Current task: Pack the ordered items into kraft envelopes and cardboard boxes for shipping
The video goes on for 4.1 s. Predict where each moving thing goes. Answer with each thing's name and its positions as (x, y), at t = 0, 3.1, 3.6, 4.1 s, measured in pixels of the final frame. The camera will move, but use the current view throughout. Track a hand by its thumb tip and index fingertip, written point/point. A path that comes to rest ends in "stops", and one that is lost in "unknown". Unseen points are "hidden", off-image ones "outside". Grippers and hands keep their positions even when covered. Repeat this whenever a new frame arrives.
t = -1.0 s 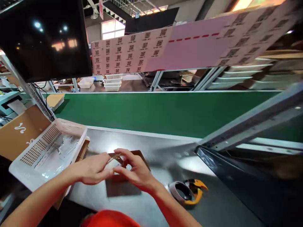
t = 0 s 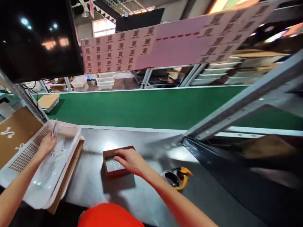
pink packet with black lettering: hidden (55, 135) (131, 145) (128, 168)
right hand: (115, 158)/(114, 158) (122, 162)/(118, 161) (125, 148)/(122, 144) (136, 154)/(133, 155)

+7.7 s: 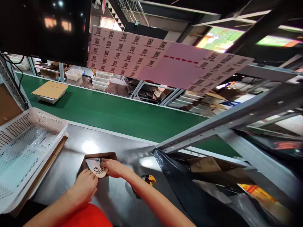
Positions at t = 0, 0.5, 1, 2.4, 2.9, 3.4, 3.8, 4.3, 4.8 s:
small brown cardboard box: (100, 164) (100, 164) (100, 164) (97, 164) (109, 188) (111, 194) (106, 192) (102, 188) (103, 192)
yellow tape dispenser: (146, 182) (146, 182) (146, 182) (146, 182) (147, 182) (131, 188) (115, 193) stops
left hand: (97, 190)/(98, 181) (97, 189)/(95, 176) (99, 187)/(100, 177) (93, 170)/(95, 161) (98, 172)/(101, 164) (100, 174)/(103, 170) (100, 174)/(103, 171) (108, 177)/(109, 186) (93, 157)/(92, 163)

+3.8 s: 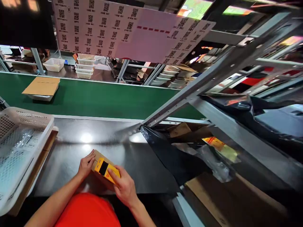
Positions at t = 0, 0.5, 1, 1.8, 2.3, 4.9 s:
yellow tape dispenser: (106, 170) (108, 172) (108, 173) (102, 166) (102, 165) hidden
white shipping label: (30, 141) (30, 141) (30, 141) (30, 141) (30, 141) (37, 144)
left hand: (95, 158)/(97, 155) (101, 159)/(104, 166) (86, 145)/(86, 151) (90, 158)/(90, 164) (97, 149)/(95, 160) (40, 145)/(37, 143)
right hand: (118, 182)/(109, 169) (121, 184)/(110, 170) (124, 187)/(112, 171) (116, 180)/(106, 166) (111, 177)/(102, 163) unknown

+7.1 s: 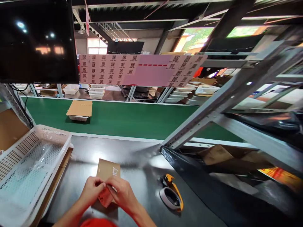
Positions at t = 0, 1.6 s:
white shipping label: (106, 196) (109, 184)
left hand: (107, 183)/(106, 188) (75, 203)/(71, 209)
right hand: (107, 184)/(104, 186) (115, 176)/(117, 175)

